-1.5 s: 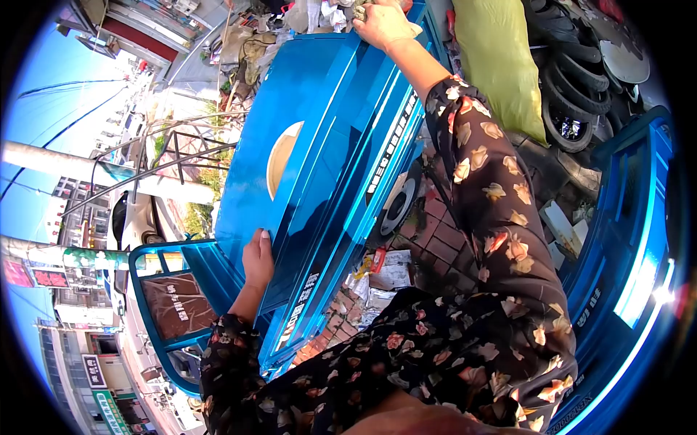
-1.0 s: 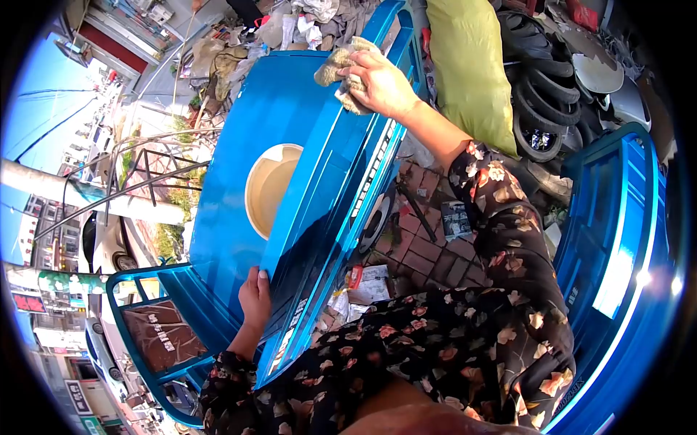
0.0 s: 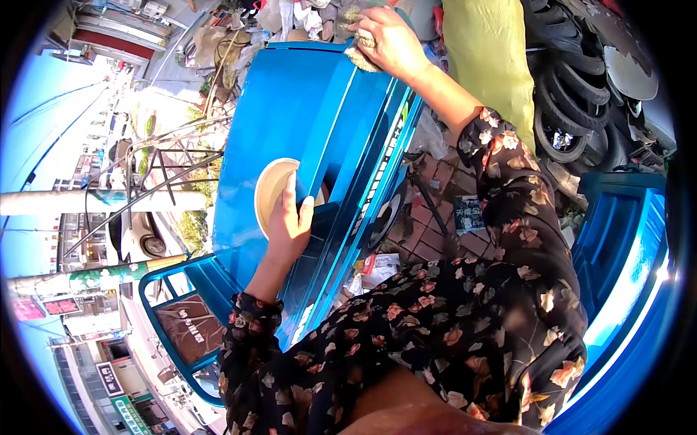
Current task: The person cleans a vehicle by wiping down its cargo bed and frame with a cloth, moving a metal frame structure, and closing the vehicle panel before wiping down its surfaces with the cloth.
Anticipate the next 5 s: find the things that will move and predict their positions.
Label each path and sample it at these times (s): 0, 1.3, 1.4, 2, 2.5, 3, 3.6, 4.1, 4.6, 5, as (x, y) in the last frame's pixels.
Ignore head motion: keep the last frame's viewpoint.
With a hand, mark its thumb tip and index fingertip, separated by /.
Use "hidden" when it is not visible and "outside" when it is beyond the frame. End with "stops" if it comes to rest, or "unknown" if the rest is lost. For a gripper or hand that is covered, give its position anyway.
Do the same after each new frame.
olive-green cleaning cloth: (364, 46) (407, 90) (394, 124) (384, 97) (419, 76) (406, 93) (428, 90) (377, 168) (383, 147) (395, 129)
right hand: (359, 39)/(358, 25) (402, 88)/(403, 77) (394, 122)/(393, 112) (364, 114)/(366, 101) (413, 72)/(409, 70) (392, 96)/(397, 87) (426, 86)/(430, 85) (362, 181)/(362, 168) (356, 171)/(358, 157) (375, 138)/(371, 132)

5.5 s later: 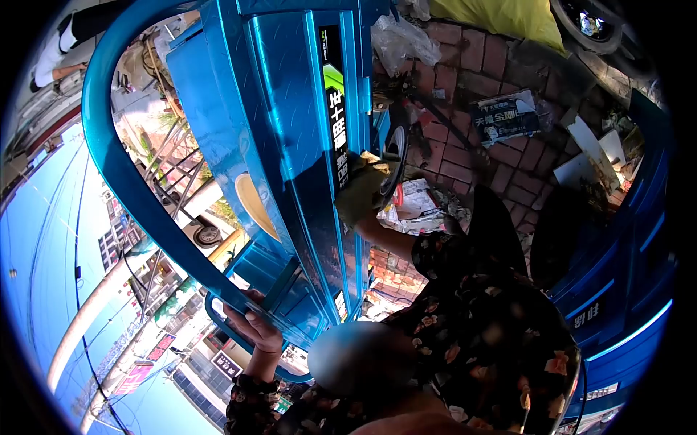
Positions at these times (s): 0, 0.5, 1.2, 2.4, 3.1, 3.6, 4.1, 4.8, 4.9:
olive-green cleaning cloth: (362, 194) (363, 213) (364, 233) (380, 207) (375, 199) (378, 134) (369, 209) (382, 113) (370, 93)

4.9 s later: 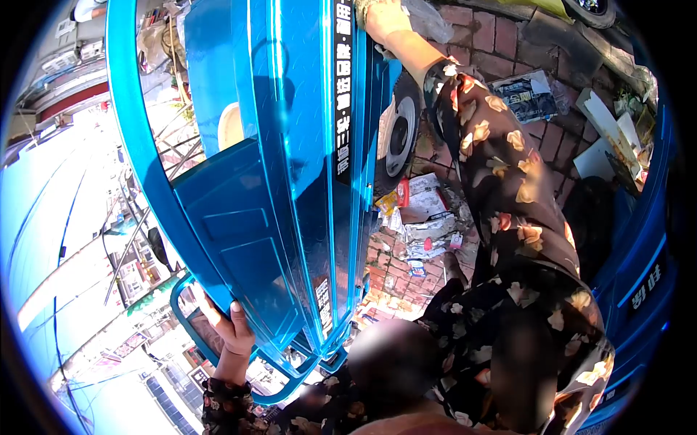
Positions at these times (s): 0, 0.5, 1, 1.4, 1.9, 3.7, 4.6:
olive-green cleaning cloth: (376, 11) (369, 169) (353, 163) (357, 247) (353, 305) (346, 324) (317, 327)
left hand: (230, 304)/(200, 283) (232, 301)/(193, 283) (235, 304)/(194, 280) (232, 314)/(209, 291) (219, 305)/(193, 282) (248, 315)/(223, 297) (272, 349)/(259, 337)
right hand: (369, 15)/(371, 11) (369, 195)/(364, 184) (350, 151)/(345, 151) (347, 260)/(343, 250) (347, 297)/(343, 297) (343, 314)/(339, 310) (317, 350)/(307, 345)

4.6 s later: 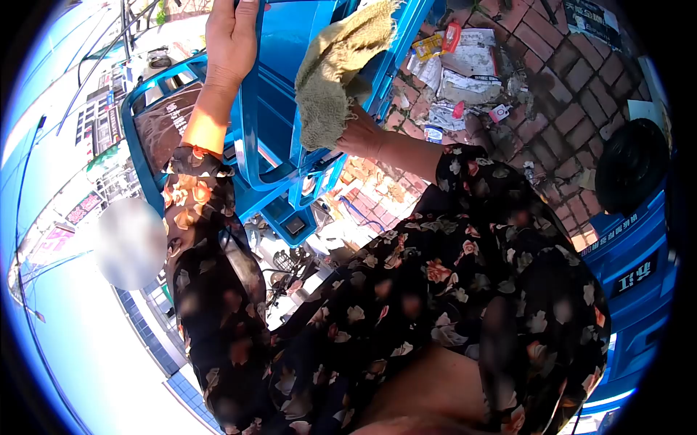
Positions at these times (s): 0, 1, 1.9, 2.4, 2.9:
olive-green cleaning cloth: (335, 74) (308, 123) (311, 124) hidden hidden
right hand: (314, 134)/(300, 113) (322, 121)/(302, 110) (310, 143)/(314, 124) unknown

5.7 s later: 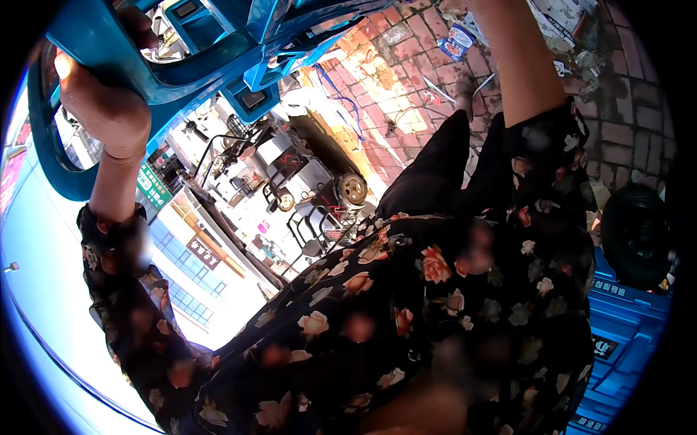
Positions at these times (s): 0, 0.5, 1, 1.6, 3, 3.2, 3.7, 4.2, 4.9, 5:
olive-green cleaning cloth: hidden (337, 35) outside outside (469, 69) (439, 63) (372, 55) (306, 56) (322, 63) (318, 72)

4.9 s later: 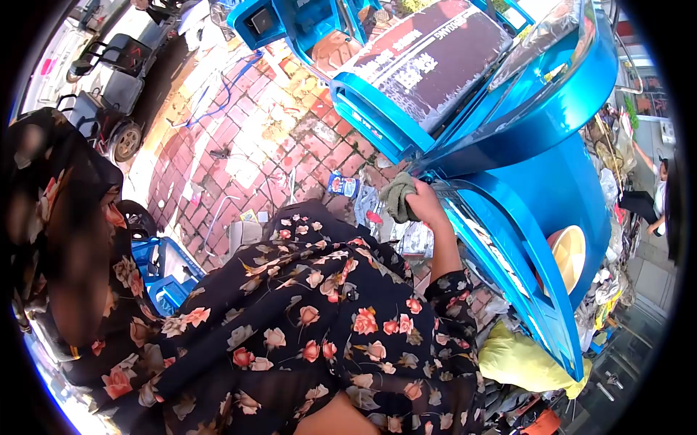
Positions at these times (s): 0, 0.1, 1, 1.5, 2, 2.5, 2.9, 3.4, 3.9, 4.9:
olive-green cleaning cloth: (399, 197) (393, 196) (361, 186) (358, 180) (332, 165) (256, 151) (212, 220) (206, 178) (206, 129) outside
left hand: (457, 136)/(504, 97) (456, 130)/(507, 85) (353, 220)/(357, 197) (325, 160)/(333, 155) (272, 157)/(274, 149) (237, 161)/(247, 148) (193, 221)/(202, 210) (180, 183)/(187, 179) (179, 127)/(186, 126) outside
right hand: (408, 193)/(399, 181) (401, 191)/(394, 178) (376, 193)/(369, 168) (393, 189)/(384, 177) (399, 154)/(387, 145) (277, 178)/(254, 159) (323, 105)/(311, 100) outside outside outside

